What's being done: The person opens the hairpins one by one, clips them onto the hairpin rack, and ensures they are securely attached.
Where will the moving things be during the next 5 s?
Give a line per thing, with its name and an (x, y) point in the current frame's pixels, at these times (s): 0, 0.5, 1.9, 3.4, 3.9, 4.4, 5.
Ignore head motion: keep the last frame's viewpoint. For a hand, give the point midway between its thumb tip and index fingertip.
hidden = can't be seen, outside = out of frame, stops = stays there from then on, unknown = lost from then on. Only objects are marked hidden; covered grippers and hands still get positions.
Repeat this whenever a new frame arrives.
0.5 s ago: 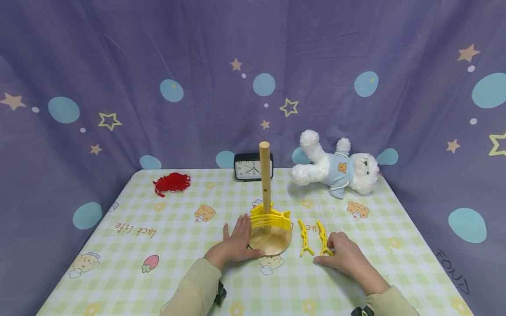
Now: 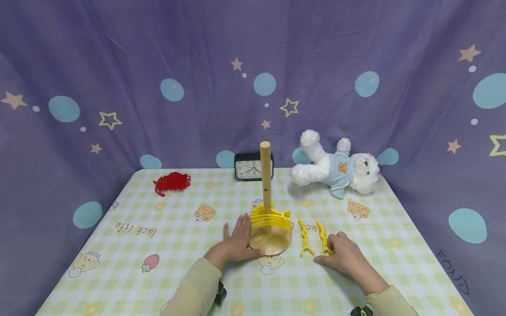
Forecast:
yellow hair clip: (323, 238) (324, 238) (315, 208) (269, 205) stops
right hand: (316, 255) (318, 253) (321, 215) (277, 209) (276, 213) (285, 211) (298, 235)

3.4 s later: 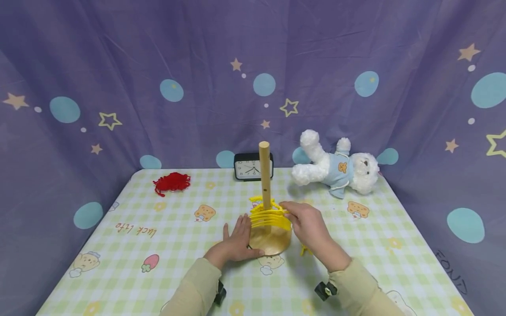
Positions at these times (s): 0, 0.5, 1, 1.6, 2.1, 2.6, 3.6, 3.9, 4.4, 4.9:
yellow hair clip: (304, 250) (304, 250) (304, 250) (304, 250) (305, 237) (305, 237) (306, 234) (307, 230) (312, 216) (316, 204)
right hand: (276, 209) (276, 213) (284, 211) (298, 235) (300, 250) (298, 252) (299, 250) (303, 244) (315, 223) (321, 212)

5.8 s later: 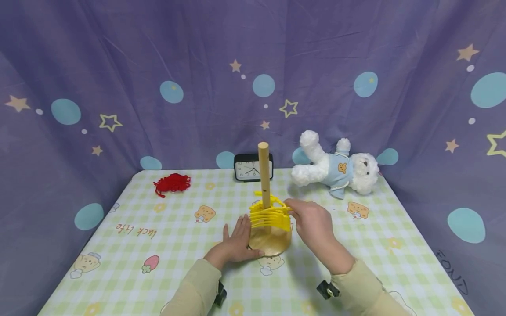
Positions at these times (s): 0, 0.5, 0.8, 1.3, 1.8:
right hand: (281, 207) (275, 210) (276, 212) (294, 207) (318, 211)

